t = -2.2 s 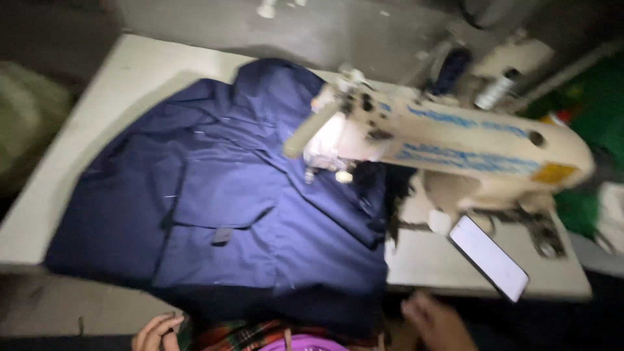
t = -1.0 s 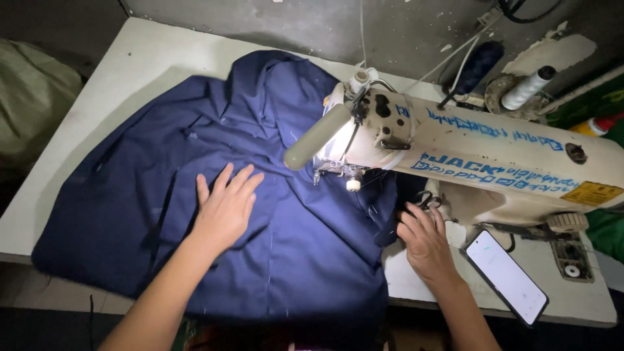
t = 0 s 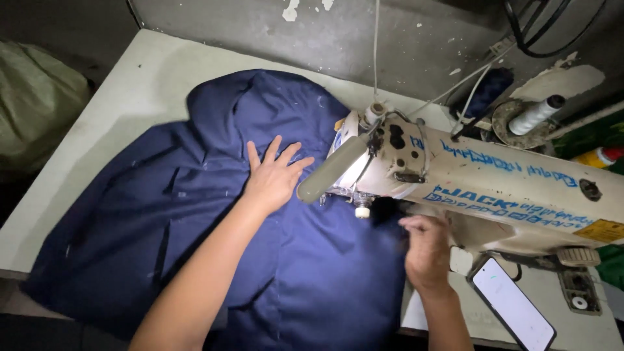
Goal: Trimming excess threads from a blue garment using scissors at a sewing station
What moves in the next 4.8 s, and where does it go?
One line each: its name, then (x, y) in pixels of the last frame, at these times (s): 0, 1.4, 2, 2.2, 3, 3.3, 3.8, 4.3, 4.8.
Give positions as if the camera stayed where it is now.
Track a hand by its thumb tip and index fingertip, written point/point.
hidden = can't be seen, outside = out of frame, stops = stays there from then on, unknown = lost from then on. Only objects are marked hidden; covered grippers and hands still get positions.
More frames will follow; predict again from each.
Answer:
navy blue garment: (239, 214) (250, 216) (251, 220) (246, 222) (247, 211) (272, 195) (276, 200) (268, 187) (247, 200)
metal scissors: hidden (406, 261) (343, 290) (326, 263) (432, 249) (438, 256) stops
smartphone: (513, 304) (513, 304) (513, 304) (513, 304) (513, 304) (514, 299) (520, 287) stops
left hand: (297, 171)/(312, 161) (295, 183)/(297, 191) (319, 190)/(312, 217) (309, 184)/(309, 214) (292, 186)/(299, 176) (288, 176)/(294, 157) (283, 174)/(295, 157) (271, 150)/(271, 132) (231, 149)/(206, 138)
right hand: (410, 223)/(400, 224) (425, 285)/(424, 261) (347, 333)/(361, 334) (327, 300)/(353, 304) (420, 270)/(433, 270) (491, 310)/(502, 306) (528, 313)/(562, 318) (353, 296)/(386, 258) (397, 205)/(424, 182)

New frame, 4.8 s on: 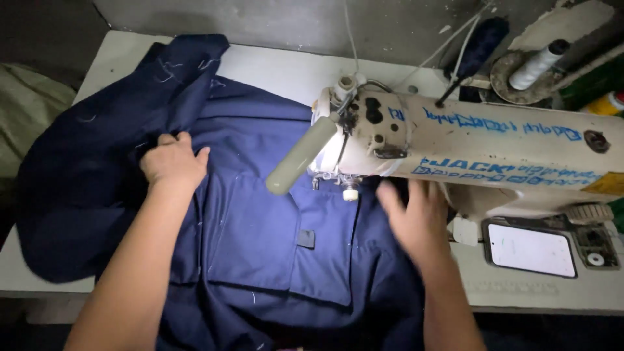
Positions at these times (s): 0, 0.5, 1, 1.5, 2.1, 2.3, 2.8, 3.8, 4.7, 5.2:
navy blue garment: (229, 200) (312, 225) (369, 227) (281, 214) (249, 223) (240, 228) (221, 228) (211, 223) (203, 233) (211, 233)
metal scissors: (436, 234) (436, 234) (436, 234) hidden hidden hidden (442, 256) (424, 249) (369, 339) (314, 332)
right hand: (381, 189)/(407, 161) (396, 234)/(386, 209) (398, 217)/(392, 205) (393, 212)/(388, 189) (344, 227)/(347, 202) (364, 232)/(361, 210) (421, 270)/(427, 258) (412, 272)/(428, 258) outside outside

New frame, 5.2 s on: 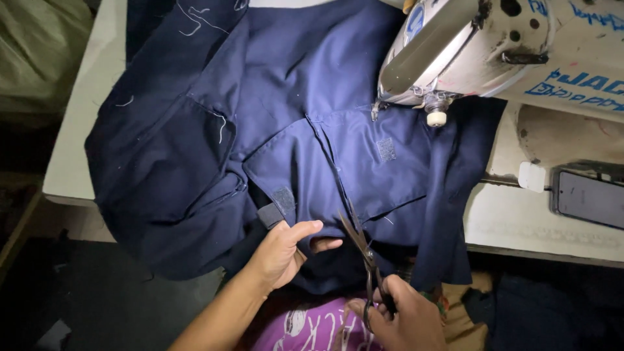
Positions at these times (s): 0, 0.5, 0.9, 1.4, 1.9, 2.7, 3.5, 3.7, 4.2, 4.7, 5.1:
metal scissors: (368, 258) (374, 260) (370, 244) (367, 227) (364, 222) (348, 189) (346, 177) (339, 162) (335, 151) (371, 159) (398, 220)
left hand: (323, 222)/(321, 238) (322, 222)/(333, 229) (322, 222)/(333, 227) (323, 221)/(330, 224) (291, 188)/(298, 176) (290, 196)/(298, 193) (291, 198)/(298, 198) (292, 198)/(301, 197) (293, 199)/(303, 196) (294, 197)/(308, 193) (302, 227)/(315, 214)
right hand: (356, 306)/(388, 308) (371, 304)/(393, 307) (362, 284)/(386, 292) (362, 268)/(395, 277) (358, 262)/(393, 272) (337, 232)/(370, 239) (339, 214)/(370, 221) (332, 201)/(365, 207) (330, 187)/(365, 191) (362, 204)/(388, 214) (392, 263)/(389, 267)

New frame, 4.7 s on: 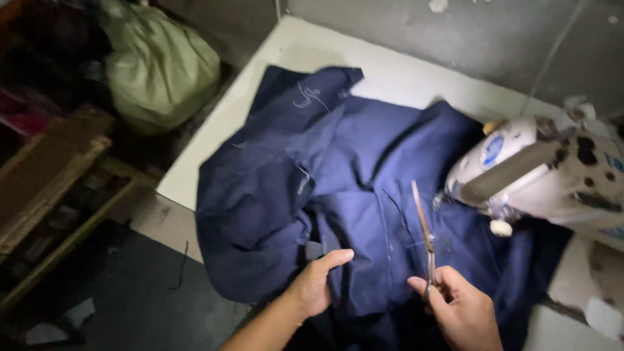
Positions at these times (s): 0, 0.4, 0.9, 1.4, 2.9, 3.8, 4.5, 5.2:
navy blue garment: (356, 210) (360, 209) (358, 208) (361, 204) (344, 199) (359, 194) (355, 193) (364, 200)
metal scissors: (429, 244) (447, 310) (408, 339) (407, 335) (607, 307) stops
left hand: (351, 256)/(364, 257) (352, 287)/(365, 278) (347, 282)/(370, 285) (347, 282)/(370, 285) (303, 194)/(305, 179) (334, 197)/(329, 174) (422, 255)/(431, 235) (388, 225)/(390, 197)
right hand: (413, 284)/(437, 302) outside outside outside (483, 243)/(507, 222) (420, 272)/(419, 241) (448, 266)/(442, 260) (491, 243)/(489, 230)

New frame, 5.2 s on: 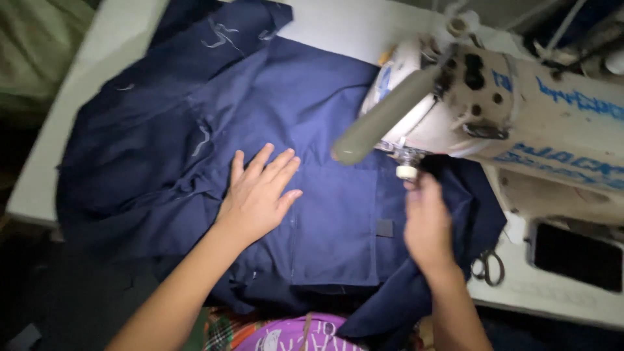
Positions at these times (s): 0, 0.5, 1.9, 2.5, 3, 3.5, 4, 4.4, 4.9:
navy blue garment: (268, 171) (272, 169) (290, 171) (313, 159) (311, 161) (306, 170) stops
left hand: (299, 192)/(297, 161) (315, 219)/(309, 167) (325, 201)/(330, 178) (341, 176)/(346, 163) (335, 173)/(342, 154) (331, 177)/(346, 166) (377, 149)/(368, 146) (385, 149)/(376, 149) (356, 160)/(364, 152)
right hand: (404, 190)/(403, 175) (387, 232)/(393, 217) (361, 197)/(354, 173) (381, 181)/(380, 159) (378, 178)/(379, 160) (542, 227)/(527, 217) (547, 253)/(581, 227) (554, 250)/(584, 228) (553, 252)/(583, 226)

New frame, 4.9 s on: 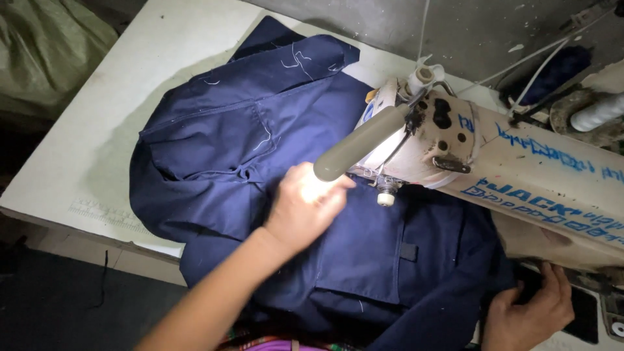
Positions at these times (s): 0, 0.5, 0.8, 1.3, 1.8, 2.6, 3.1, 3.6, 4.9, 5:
left hand: (338, 185)/(345, 178) (319, 221)/(333, 203) (319, 221)/(333, 203) (323, 195)/(332, 188) (418, 162)/(398, 138) (387, 183)/(372, 146) (307, 193)/(309, 191) (318, 237)/(316, 242) (316, 157)/(314, 157) (315, 154)/(314, 152)
right hand: (522, 291)/(547, 267) (520, 285)/(531, 262) (518, 296)/(527, 265) (468, 280)/(477, 268) (459, 295)/(465, 280) (374, 256)/(368, 242) (381, 251)/(370, 237) (360, 207)/(346, 195) (376, 190)/(384, 205) (369, 172)/(379, 184)

